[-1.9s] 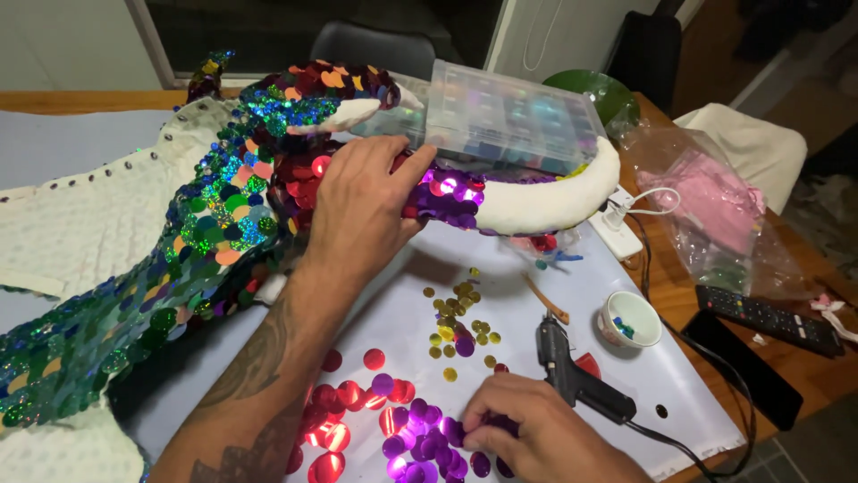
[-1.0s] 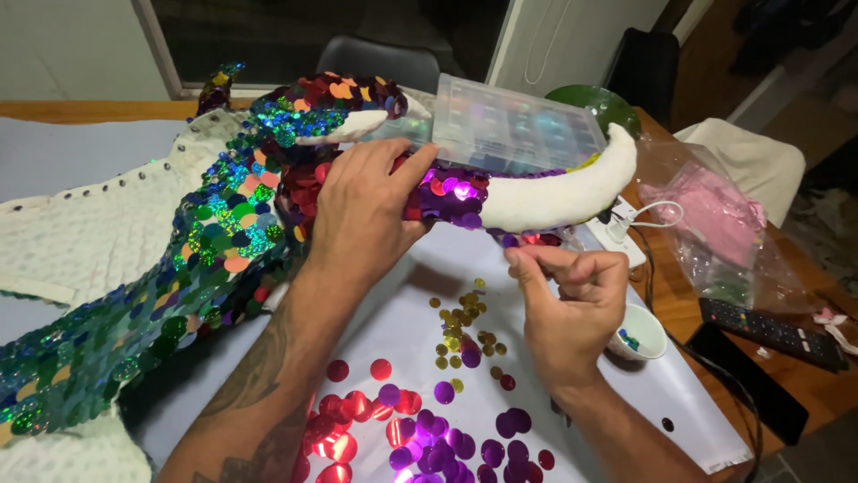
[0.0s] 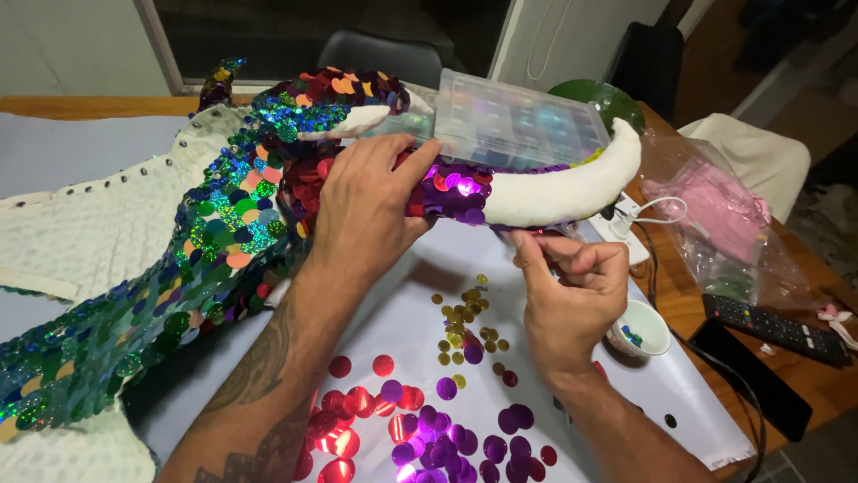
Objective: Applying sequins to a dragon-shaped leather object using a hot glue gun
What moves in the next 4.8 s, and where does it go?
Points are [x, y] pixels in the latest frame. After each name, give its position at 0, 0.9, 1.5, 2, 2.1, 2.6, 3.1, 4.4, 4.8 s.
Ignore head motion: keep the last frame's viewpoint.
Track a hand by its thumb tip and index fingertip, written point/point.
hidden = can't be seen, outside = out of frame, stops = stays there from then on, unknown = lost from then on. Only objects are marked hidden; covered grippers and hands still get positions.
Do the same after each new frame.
sequin-covered dragon figure: [279, 196] [281, 196] [281, 195] [282, 193] [282, 195] [279, 200] [289, 207] [296, 214] [296, 214]
black hot glue gun: hidden hidden hidden hidden hidden [570, 375] [557, 376] [175, 340] [384, 259]
left hand: [426, 209]/[434, 146] [425, 210]/[433, 149] [424, 212]/[434, 151] [424, 212]/[436, 151] [424, 212]/[437, 153] [416, 228]/[441, 174] [413, 241]/[447, 218] [292, 364]/[290, 289] [422, 277]/[414, 281]
right hand: [518, 232]/[571, 265] [511, 233]/[552, 272] [511, 240]/[549, 277] [498, 241]/[533, 278] [503, 244]/[534, 279] [588, 370]/[589, 356] [586, 426]/[581, 360] [504, 379]/[487, 372] [443, 429]/[427, 408]

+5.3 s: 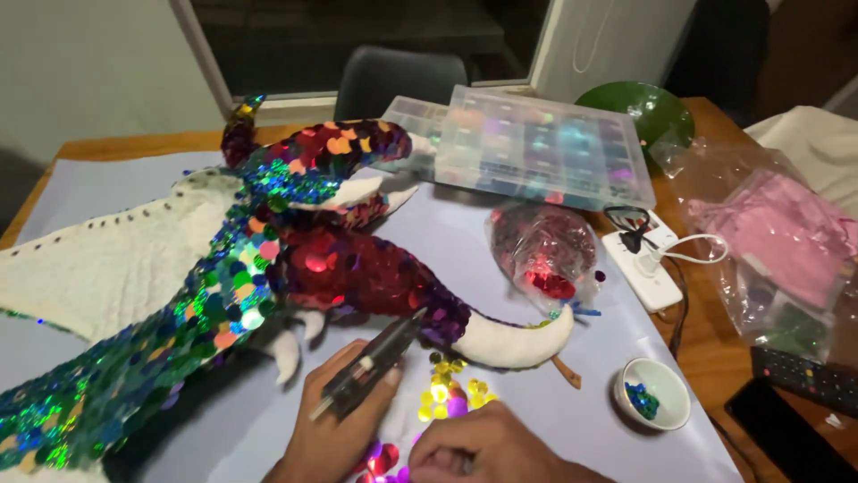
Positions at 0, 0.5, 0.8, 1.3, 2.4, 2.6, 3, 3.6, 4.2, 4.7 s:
black hot glue gun: [371, 365] [385, 378] [383, 374] [403, 392] [418, 401] [419, 402] [421, 405] [424, 410] [419, 407] [398, 391]
purple sequin: hidden [446, 392] [436, 391] hidden [468, 355] [469, 355] [470, 355] [487, 316] [470, 309] [469, 309]
left hand: [396, 372]/[403, 365] [444, 401]/[429, 378] [428, 397]/[420, 387] [428, 396]/[429, 395] [443, 417]/[432, 417] [443, 418]/[429, 419] [445, 419]/[424, 425] [444, 420]/[429, 422] [441, 416]/[422, 422] [421, 403]/[408, 397]
right hand: [412, 473]/[420, 472] [440, 406]/[452, 390] [431, 405]/[430, 386] [444, 407]/[441, 404] [480, 355]/[476, 355] [480, 354]/[476, 354] [481, 353]/[479, 356] [495, 324]/[490, 324] [481, 317]/[477, 311] [493, 325]/[474, 310]

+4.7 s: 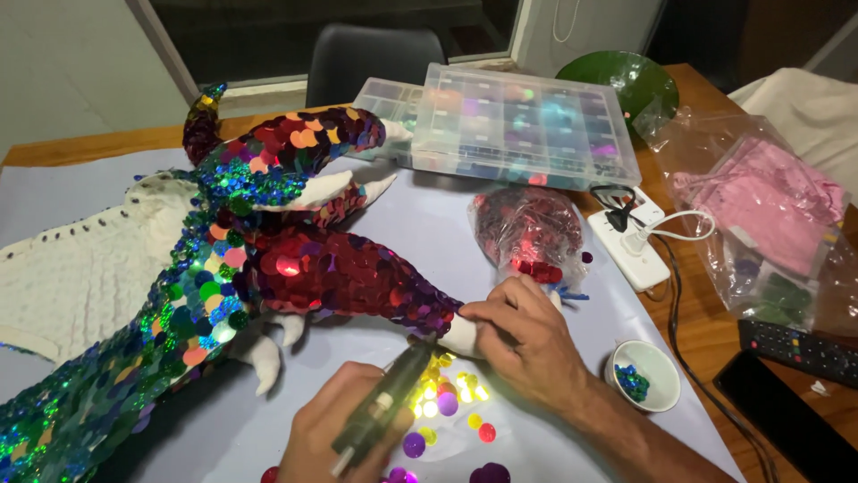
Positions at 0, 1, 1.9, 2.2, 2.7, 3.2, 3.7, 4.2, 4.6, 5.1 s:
black hot glue gun: [385, 401] [340, 386] [355, 384] [397, 414] [402, 414] [406, 417] [400, 411] [398, 408] [396, 408] [380, 401]
purple sequin: hidden hidden hidden [450, 353] [449, 354] [472, 319] [457, 315] [452, 318] [452, 321] hidden
left hand: [410, 414]/[397, 406] [374, 405]/[376, 397] [394, 397]/[401, 409] [421, 429]/[413, 417] [428, 431]/[412, 420] [429, 433]/[409, 435] [422, 424]/[406, 425] [421, 419]/[408, 422] [418, 418]/[406, 411] [401, 414]/[390, 404]
right hand: [482, 322]/[461, 309] outside [438, 399]/[435, 396] [464, 353]/[455, 351] [464, 358]/[456, 351] [482, 329]/[479, 322] [463, 324]/[460, 313] [467, 330]/[459, 319] [485, 331]/[457, 316] [486, 332]/[462, 320]

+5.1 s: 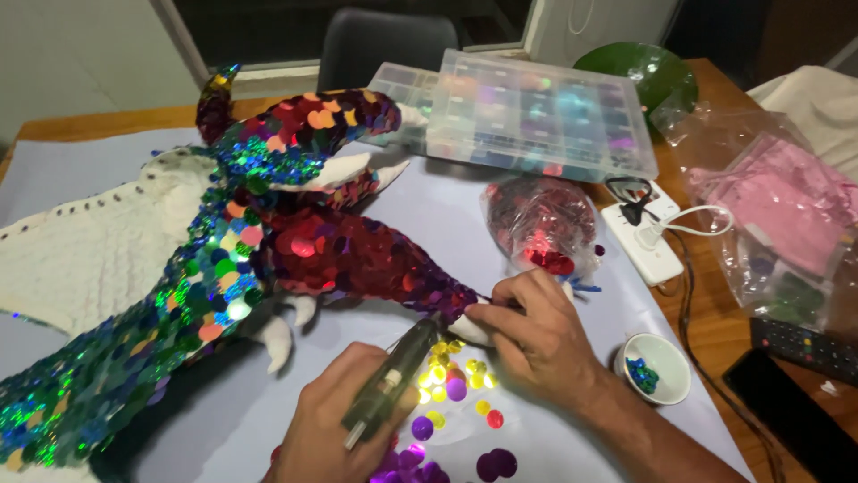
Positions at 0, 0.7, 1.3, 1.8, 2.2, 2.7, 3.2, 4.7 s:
black hot glue gun: [393, 380] [357, 371] [375, 379] [372, 370] [413, 404] [415, 395] [412, 394] [398, 380]
purple sequin: hidden hidden [425, 392] [423, 391] [444, 363] [467, 331] [466, 338] [465, 314]
left hand: [414, 393]/[402, 384] [380, 387]/[374, 377] [423, 404]/[411, 394] [409, 398]/[409, 387] [413, 429]/[416, 392] [439, 413]/[430, 396] [436, 409]/[430, 403] [420, 392]/[411, 393]
right hand: [498, 317]/[474, 304] [390, 476]/[387, 457] [432, 395]/[430, 394] [430, 403]/[424, 389] [429, 399]/[435, 405] [480, 333]/[471, 329] [477, 341]/[469, 334] [468, 328]/[475, 323]

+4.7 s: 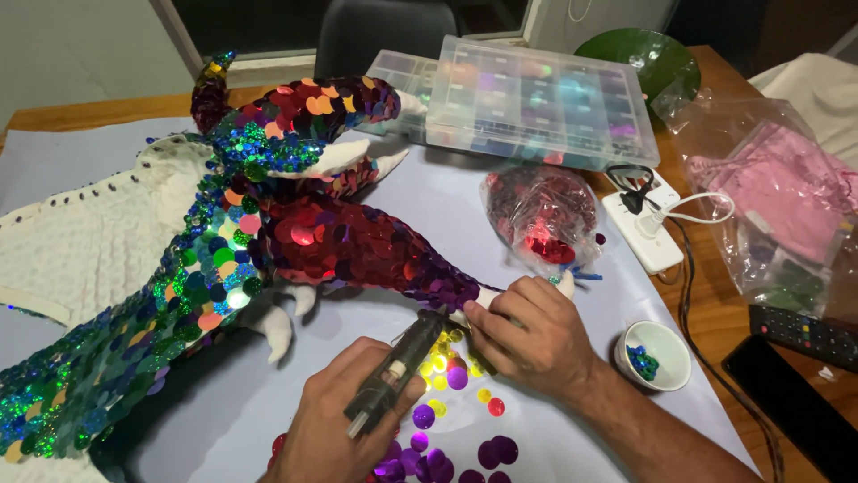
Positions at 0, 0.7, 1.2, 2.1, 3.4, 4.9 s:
black hot glue gun: [397, 369] [395, 368] [391, 364] [384, 368] [406, 376] [380, 352]
left hand: [420, 381]/[410, 382] [419, 382]/[411, 379] [415, 377]/[402, 377] [408, 383]/[396, 374] [435, 397]/[426, 391] [407, 370]/[401, 372]
right hand: [466, 317]/[474, 312] [468, 319]/[466, 302] [474, 319]/[469, 304] [408, 468]/[414, 464] [477, 329]/[469, 325] [462, 329]/[472, 332]

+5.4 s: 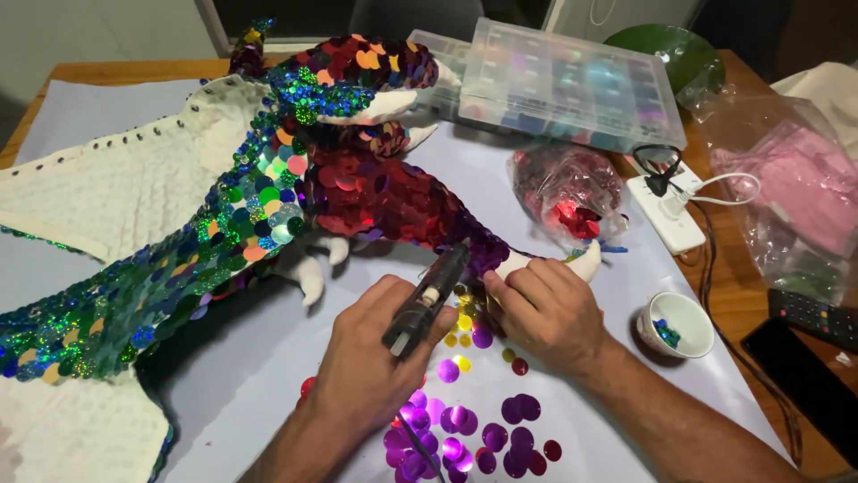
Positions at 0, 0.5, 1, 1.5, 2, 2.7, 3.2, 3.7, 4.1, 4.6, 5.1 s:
black hot glue gun: [428, 298] [428, 299] [426, 300] [425, 298] [425, 297] [415, 293] [421, 290] [418, 289] [419, 289] [427, 296] [404, 282]
purple sequin: hidden hidden hidden hidden hidden hidden hidden hidden hidden [468, 347] [468, 324]
left hand: [451, 313]/[431, 318] [450, 312]/[427, 326] [452, 312]/[439, 318] [452, 308]/[438, 314] [450, 310]/[441, 310] [442, 304]/[431, 303] [443, 305]/[422, 310] [441, 303]/[421, 309] [448, 306]/[427, 316] [469, 339]/[460, 333] [466, 322]/[450, 319]
right hand: [497, 285]/[492, 280] [491, 275]/[503, 280] [490, 270]/[520, 247] [508, 267]/[518, 245] [487, 278]/[518, 244] [509, 278]/[515, 264] [453, 450]/[438, 405] [458, 439]/[459, 406] [460, 432]/[475, 425] [475, 354]/[470, 334] [488, 326]/[472, 319]

